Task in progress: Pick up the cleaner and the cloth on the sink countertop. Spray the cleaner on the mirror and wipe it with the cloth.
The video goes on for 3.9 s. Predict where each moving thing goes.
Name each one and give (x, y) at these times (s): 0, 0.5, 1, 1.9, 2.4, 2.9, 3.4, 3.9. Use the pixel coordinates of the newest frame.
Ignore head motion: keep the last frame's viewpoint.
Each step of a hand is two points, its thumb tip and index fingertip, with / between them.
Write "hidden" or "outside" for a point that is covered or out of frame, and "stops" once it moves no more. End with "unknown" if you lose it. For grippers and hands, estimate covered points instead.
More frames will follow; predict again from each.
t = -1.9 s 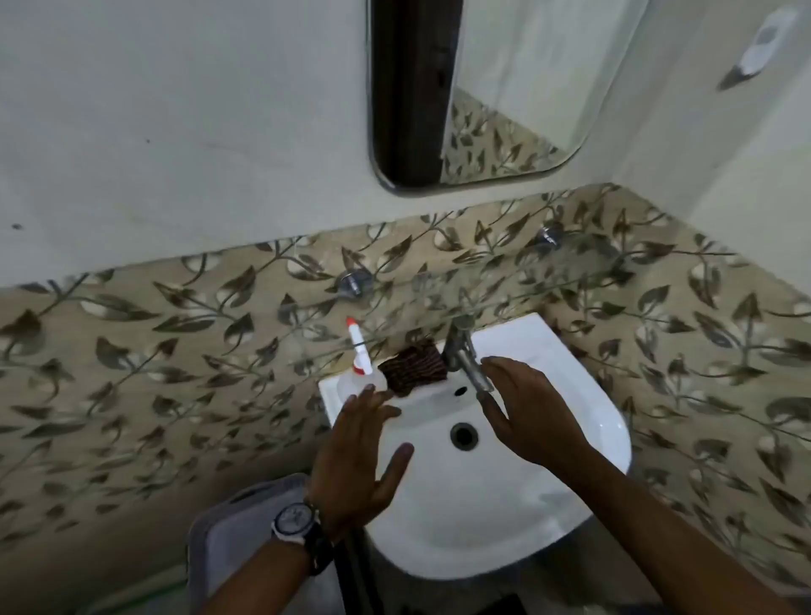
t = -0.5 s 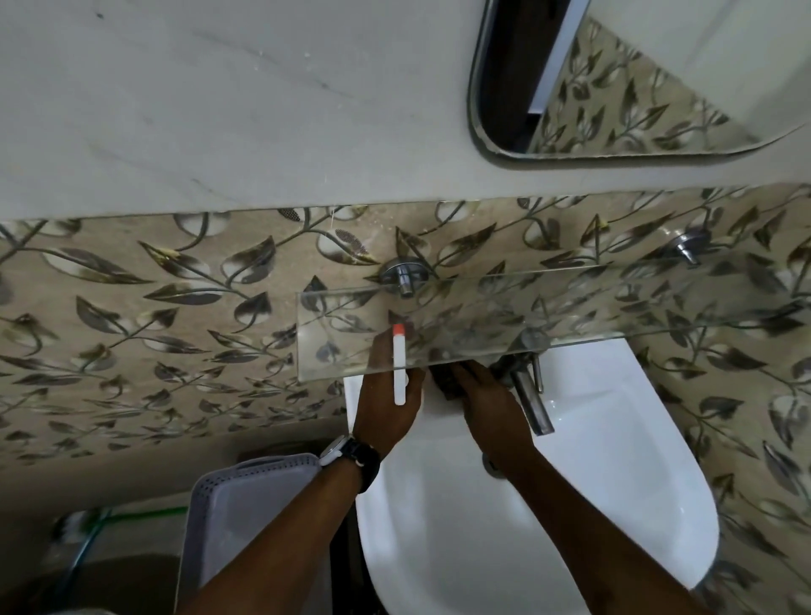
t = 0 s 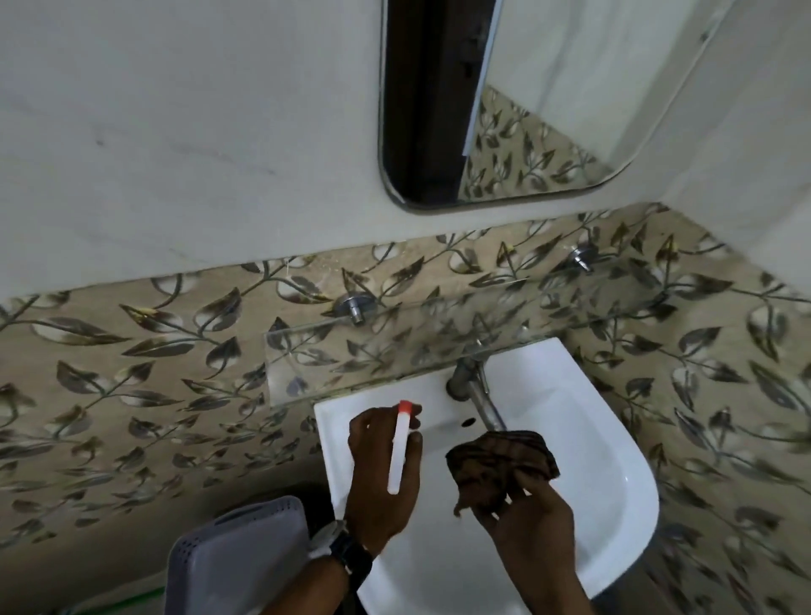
white spray bottle with red nozzle: (397, 469) (444, 406) outside outside (493, 79) (393, 157) (330, 3) outside
brown striped cloth: (499, 467) (777, 382) hidden hidden hidden outside outside outside
left hand: (413, 435)/(418, 413) (477, 291)/(510, 233) unknown
right hand: (516, 474)/(497, 457) (776, 341)/(728, 321) outside unknown

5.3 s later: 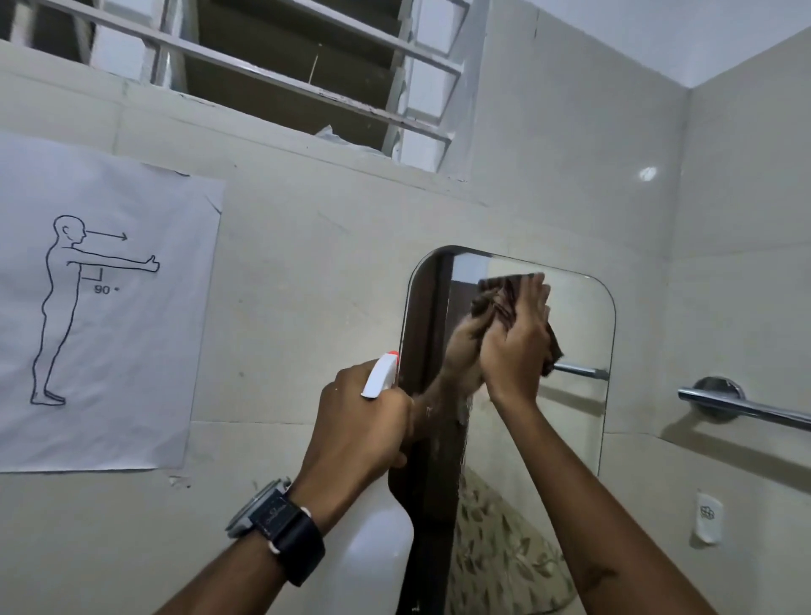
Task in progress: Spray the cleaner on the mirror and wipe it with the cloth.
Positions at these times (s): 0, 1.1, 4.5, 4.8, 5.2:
white spray bottle with red nozzle: (367, 510) (355, 507) (440, 599) outside outside
brown striped cloth: (530, 323) (462, 366) (555, 463) (535, 500) (473, 511)
left hand: (393, 410)/(394, 407) (387, 409)/(384, 392) (477, 489)/(487, 480) (420, 500)/(427, 502) (374, 526)/(400, 510)
right hand: (507, 319)/(534, 274) (449, 387)/(427, 333) (549, 469)/(565, 426) (529, 522)/(542, 464) (469, 540)/(462, 472)

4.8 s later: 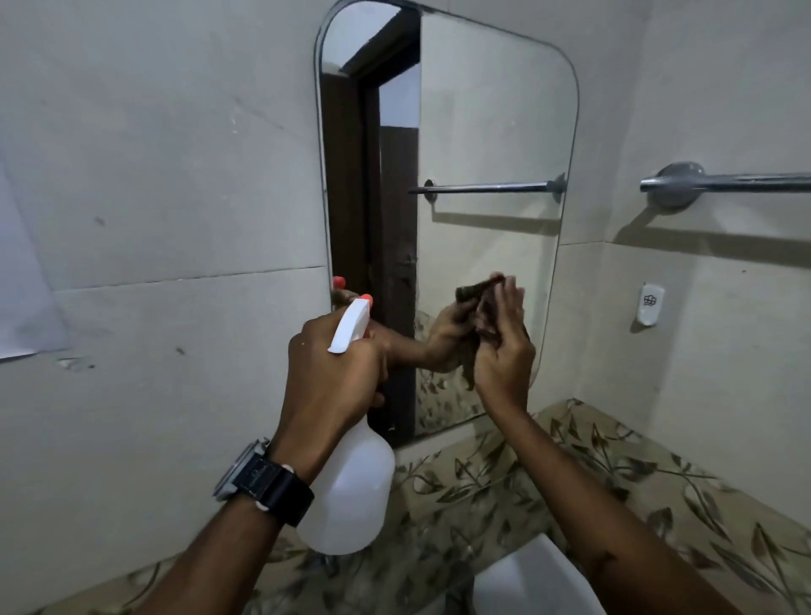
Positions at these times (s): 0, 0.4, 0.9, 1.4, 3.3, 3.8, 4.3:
white spray bottle with red nozzle: (350, 444) (315, 457) (284, 469) (298, 496) (411, 494) (392, 493) (372, 465)
brown striped cloth: (494, 317) (434, 336) (412, 330) (424, 361) (518, 366) (526, 249) (536, 90)
left hand: (374, 332)/(383, 332) (327, 363)/(351, 341) (304, 372)/(322, 324) (327, 398)/(348, 364) (446, 398)/(455, 372) (422, 407)/(431, 374) (403, 384)/(418, 349)
right hand: (489, 338)/(500, 283) (433, 363)/(419, 302) (401, 351)/(389, 298) (421, 389)/(417, 326) (510, 379)/(533, 344) unknown

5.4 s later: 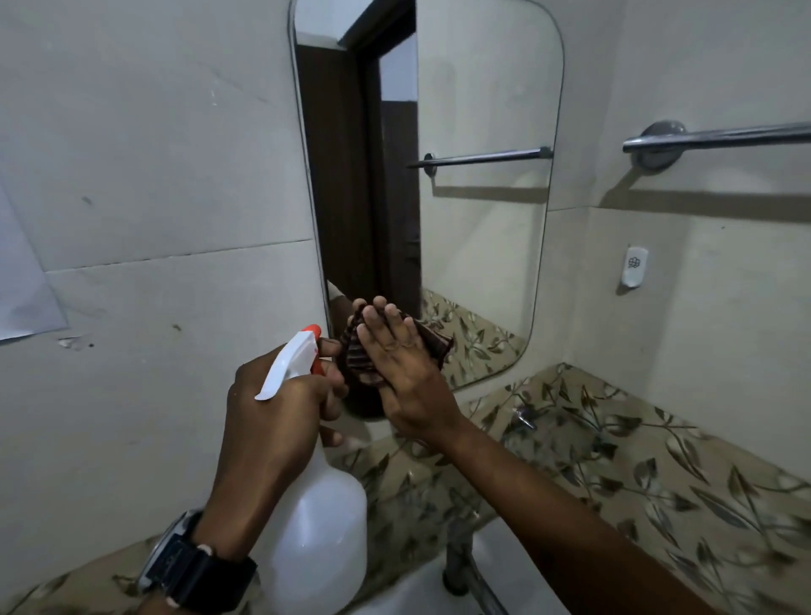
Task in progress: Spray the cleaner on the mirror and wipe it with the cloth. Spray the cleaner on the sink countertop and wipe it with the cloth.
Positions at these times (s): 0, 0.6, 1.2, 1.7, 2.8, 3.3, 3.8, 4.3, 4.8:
white spray bottle with red nozzle: (312, 488) (318, 540) (263, 613) outside outside outside outside outside outside
brown striped cloth: (395, 345) (472, 360) (374, 489) (463, 525) (524, 570) (578, 568) (620, 573) (654, 573) (603, 451)
left hand: (326, 407)/(352, 354) (326, 447)/(354, 404) (275, 492)/(304, 452) outside outside outside (487, 598)/outside (530, 601)/(541, 612) (441, 587)/(460, 561)
right hand: (386, 371)/(368, 319) (463, 371)/(488, 337) (367, 478)/(392, 422) (454, 519)/(473, 463) (520, 556)/(541, 494) (576, 554)/(592, 494) (614, 558)/(639, 496) (655, 575)/(677, 502) (595, 452)/(590, 423)

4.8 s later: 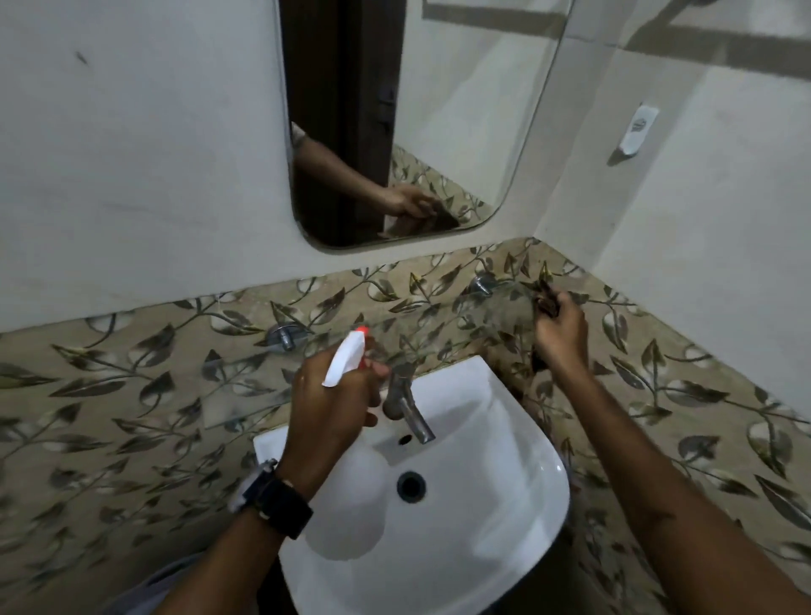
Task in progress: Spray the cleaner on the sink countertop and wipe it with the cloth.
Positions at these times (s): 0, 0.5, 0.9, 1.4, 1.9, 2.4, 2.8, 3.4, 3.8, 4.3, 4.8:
white spray bottle with red nozzle: (347, 463) (284, 457) (295, 449) (285, 463) (253, 490) (219, 512) (209, 521) (150, 541) (145, 545) (145, 558) (227, 520)
brown striped cloth: (545, 311) (488, 293) (472, 307) (463, 311) (451, 311) (420, 321) (353, 352) (292, 361) (228, 394) (294, 405) (492, 333)
left hand: (373, 382)/(394, 360) (288, 382)/(299, 321) (295, 375)/(316, 333) (294, 383)/(312, 343) (263, 404)/(280, 365) (241, 411)/(250, 368) (223, 432)/(244, 388) (157, 437)/(186, 413) (147, 440)/(163, 418) (146, 457)/(178, 416) (242, 433)/(265, 394)
right hand: (537, 311)/(541, 287) (490, 300)/(494, 293) (478, 320)/(478, 306) (468, 320)/(466, 309) (453, 322)/(453, 314) (422, 336)/(430, 326) (363, 355)/(357, 332) (294, 372)/(306, 337) (204, 406)/(215, 366) (318, 414)/(281, 381) (486, 348)/(485, 317)

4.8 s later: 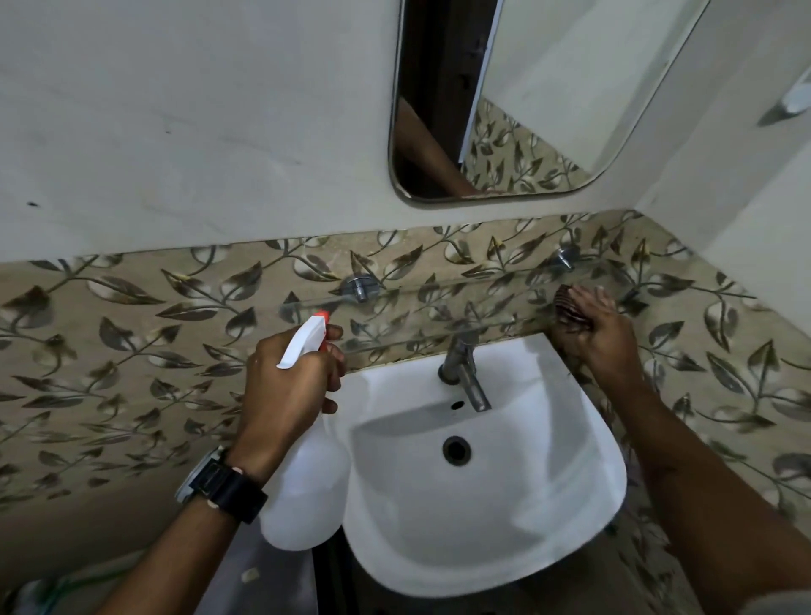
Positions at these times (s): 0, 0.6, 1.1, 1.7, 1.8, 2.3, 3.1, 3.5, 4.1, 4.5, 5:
white spray bottle with red nozzle: (308, 449) (330, 435) (361, 438) (369, 447) (373, 448) (386, 445) (353, 435) (293, 457) (201, 487) (170, 503) (205, 535)
brown striped cloth: (573, 311) (360, 363) (528, 323) (600, 359) (579, 371) (594, 302) (499, 318) (425, 335) (312, 354) (265, 377) (327, 433)
left hand: (326, 372)/(347, 339) (343, 366)/(370, 339) (370, 365)/(396, 336) (383, 373)/(406, 342) (392, 374)/(413, 346) (405, 377)/(423, 344) (373, 365)/(395, 337) (314, 381)/(342, 347) (219, 400)/(244, 380) (186, 417)/(206, 411) (222, 444)/(249, 416)
right hand: (564, 326)/(567, 293) (341, 377)/(328, 340) (550, 342)/(530, 301) (610, 362)/(618, 340) (593, 365)/(592, 353) (632, 304)/(608, 286) (568, 316)/(517, 294) (488, 334)/(439, 307) (346, 344)/(310, 333) (298, 350)/(253, 353) (373, 393)/(325, 401)

